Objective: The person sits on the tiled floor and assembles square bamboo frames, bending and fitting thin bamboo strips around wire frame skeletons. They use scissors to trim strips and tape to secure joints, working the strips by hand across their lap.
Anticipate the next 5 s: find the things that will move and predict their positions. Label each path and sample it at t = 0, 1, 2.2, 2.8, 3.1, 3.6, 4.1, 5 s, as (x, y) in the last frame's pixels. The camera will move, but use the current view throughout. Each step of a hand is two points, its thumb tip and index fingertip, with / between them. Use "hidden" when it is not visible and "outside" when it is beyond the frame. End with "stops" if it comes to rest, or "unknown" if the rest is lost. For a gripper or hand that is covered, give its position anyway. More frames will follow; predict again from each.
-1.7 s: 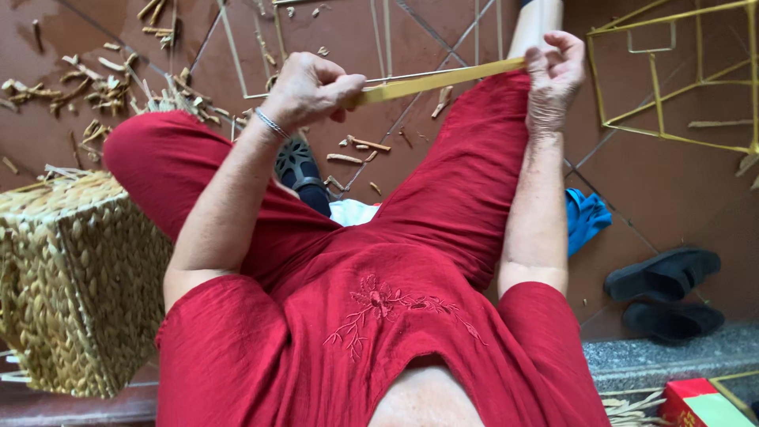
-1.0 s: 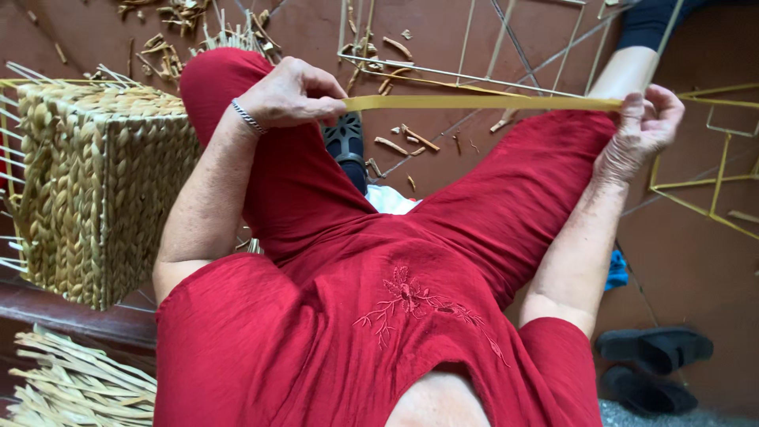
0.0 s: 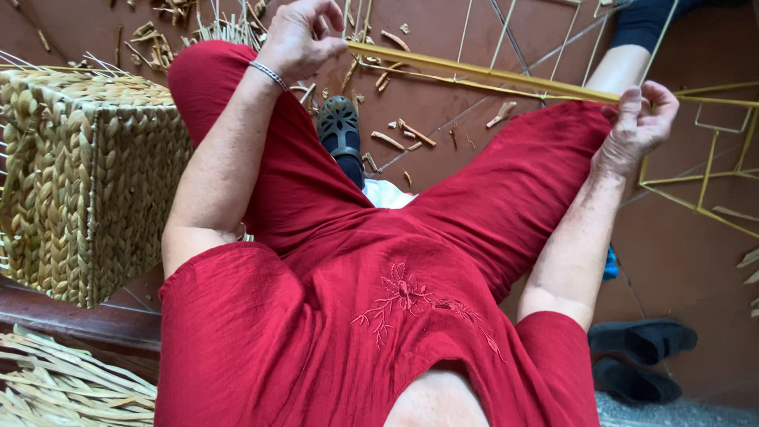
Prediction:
wire box frame partly wrapped in yellow tape: (498, 42) (478, 31) (470, 18) (450, 25) (450, 28) (437, 37) (451, 24) (481, 11)
left hand: (343, 44)/(337, 32) (344, 62)/(353, 58) (423, 109)/(414, 106) (432, 119)/(420, 111) (432, 117)/(420, 108) (423, 108)/(415, 99) (430, 107)/(424, 103) (438, 112)/(429, 112)
right hand: (635, 82)/(652, 82) (654, 61)/(649, 69) (589, 30)/(612, 17) (539, 55)/(534, 59) (512, 65)/(510, 62) (457, 84)/(462, 73) (447, 88)/(453, 74) (592, 36)/(573, 60)

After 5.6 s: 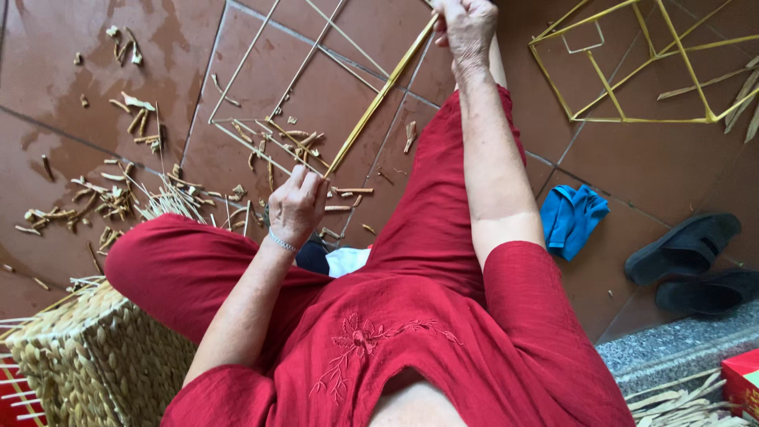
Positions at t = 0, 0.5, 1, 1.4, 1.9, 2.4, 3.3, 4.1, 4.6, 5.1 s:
wire box frame partly wrapped in yellow tape: (320, 71) (329, 62) (319, 77) (312, 88) (310, 92) (303, 106) (307, 119) (310, 142) (320, 137) (311, 106)
roll of yellow tape: hidden hidden hidden hidden hidden hidden hidden (312, 198) (316, 192) (244, 117)
left hand: (327, 181)/(318, 185) (325, 181)/(317, 186) (325, 181)/(315, 188) (325, 181)/(316, 187) (327, 180)/(317, 185) (327, 179)/(317, 187) (326, 180)/(314, 182) (312, 209)/(307, 205) (311, 181)/(316, 191) (222, 153)/(231, 132)

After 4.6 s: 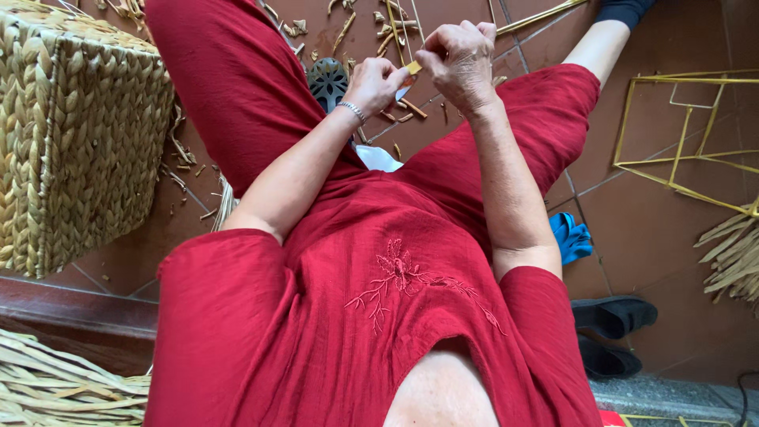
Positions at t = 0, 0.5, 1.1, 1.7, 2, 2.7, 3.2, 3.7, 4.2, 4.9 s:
wire box frame partly wrapped in yellow tape: (474, 18) outside outside outside outside outside outside outside outside outside
roll of yellow tape: (403, 83) outside (589, 67) outside outside outside outside outside hidden hidden
left hand: (410, 66)/(401, 82) outside (583, 50)/(585, 50) outside outside outside outside outside (493, 19)/(485, 15) (532, 64)/(517, 61)
right hand: (419, 51)/(429, 53) outside (653, 56)/(647, 66) (652, 39)/(647, 56) (652, 40)/(645, 56) (667, 46)/(686, 54) (574, 25)/(593, 9) (695, 32)/(704, 8) (722, 48)/(720, 53) (659, 31)/(626, 34)

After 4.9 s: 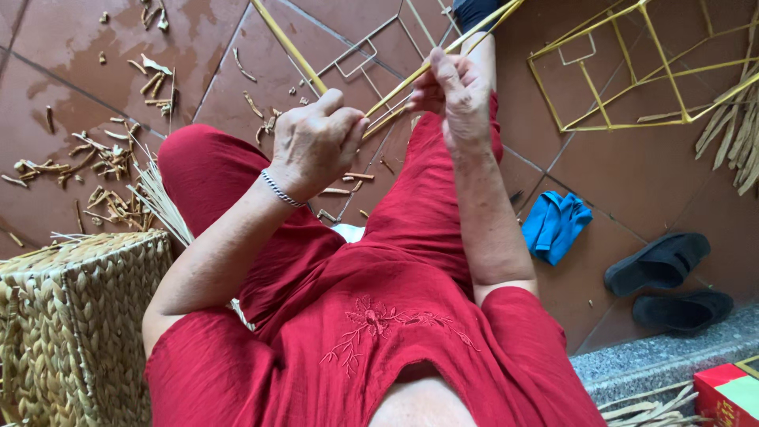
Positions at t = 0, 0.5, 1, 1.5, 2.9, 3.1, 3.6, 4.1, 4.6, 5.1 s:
wire box frame partly wrapped in yellow tape: (379, 53) (375, 12) (381, 0) (386, 7) (404, 68) (401, 72) (396, 71) (389, 59) (391, 66) (391, 66)
roll of yellow tape: hidden hidden hidden hidden (357, 132) (360, 128) (364, 133) (365, 145) (361, 147) (354, 169)
scissors with orange-yellow handles: (514, 200) (514, 200) (514, 200) hidden (496, 208) (508, 213) (491, 194) (421, 179) (413, 181) (530, 178)
left hand: (365, 122)/(355, 124) (368, 121)/(357, 125) (368, 111)/(355, 114) (371, 80)/(361, 82) (373, 130)/(356, 82) (375, 132)/(366, 109) (372, 128)/(365, 120) (368, 132)/(366, 125) (365, 138)/(365, 133) (353, 167)/(350, 163)
right hand: (450, 49)/(435, 60) (410, 69)/(403, 82) (401, 58)/(398, 72) (472, 57)/(460, 55) (485, 211)/(494, 211) (506, 195)/(518, 199) (515, 221)/(472, 178) (439, 204)/(412, 163) (417, 209)/(412, 161) (517, 180)/(535, 166)

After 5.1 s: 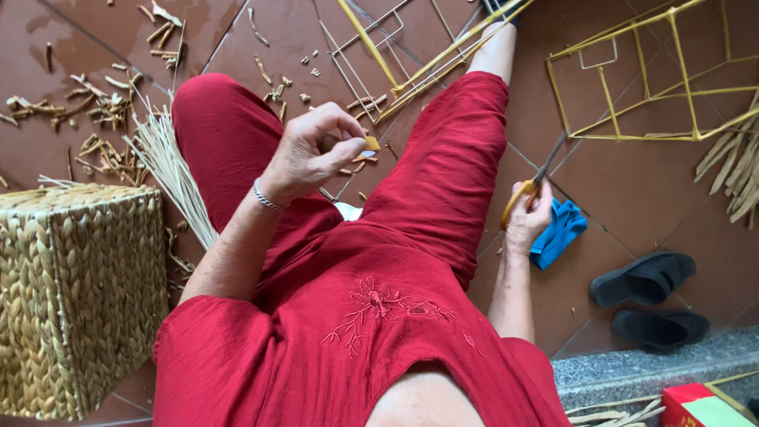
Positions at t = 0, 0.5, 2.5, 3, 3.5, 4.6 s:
wire box frame partly wrapped in yellow tape: (415, 47) (415, 47) hidden hidden (401, 60) (400, 72)
roll of yellow tape: (362, 148) (358, 138) (323, 142) (356, 128) (339, 133) (420, 127)
scissors with orange-yellow handles: (534, 184) (498, 210) hidden hidden hidden (506, 188)
left hand: (360, 145)/(358, 142) (359, 138)/(358, 130) (326, 124)/(324, 122) (360, 116)/(358, 114) (337, 118)/(336, 112) (414, 143)/(421, 132)
right hand: (520, 185)/(540, 173) (478, 214)/(491, 209) unknown

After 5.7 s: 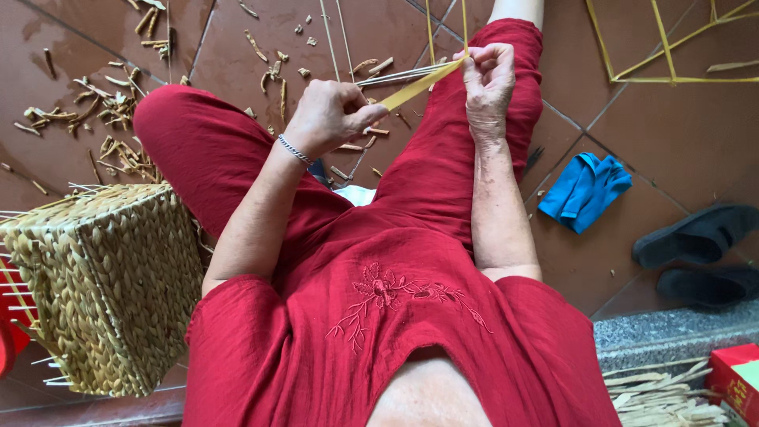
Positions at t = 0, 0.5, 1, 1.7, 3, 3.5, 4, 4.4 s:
wire box frame partly wrapped in yellow tape: (394, 33) (396, 36) (397, 27) outside outside outside outside outside
roll of yellow tape: (365, 113) hidden hidden (294, 75) hidden (405, 96) (407, 96) (392, 83)
left hand: (383, 111)/(370, 109) (347, 92)/(314, 96) (343, 81)/(347, 77) (344, 84)/(346, 72) (400, 43)/(390, 47) (404, 51)/(394, 49) (404, 53)/(410, 32) (382, 88)/(373, 21)
right hand: (466, 57)/(479, 56) (465, 54)/(480, 58) (462, 56)/(459, 53) (462, 44)/(456, 40) outside (396, 24)/(396, 38) (403, 26)/(390, 18) (399, 18)/(387, 33)

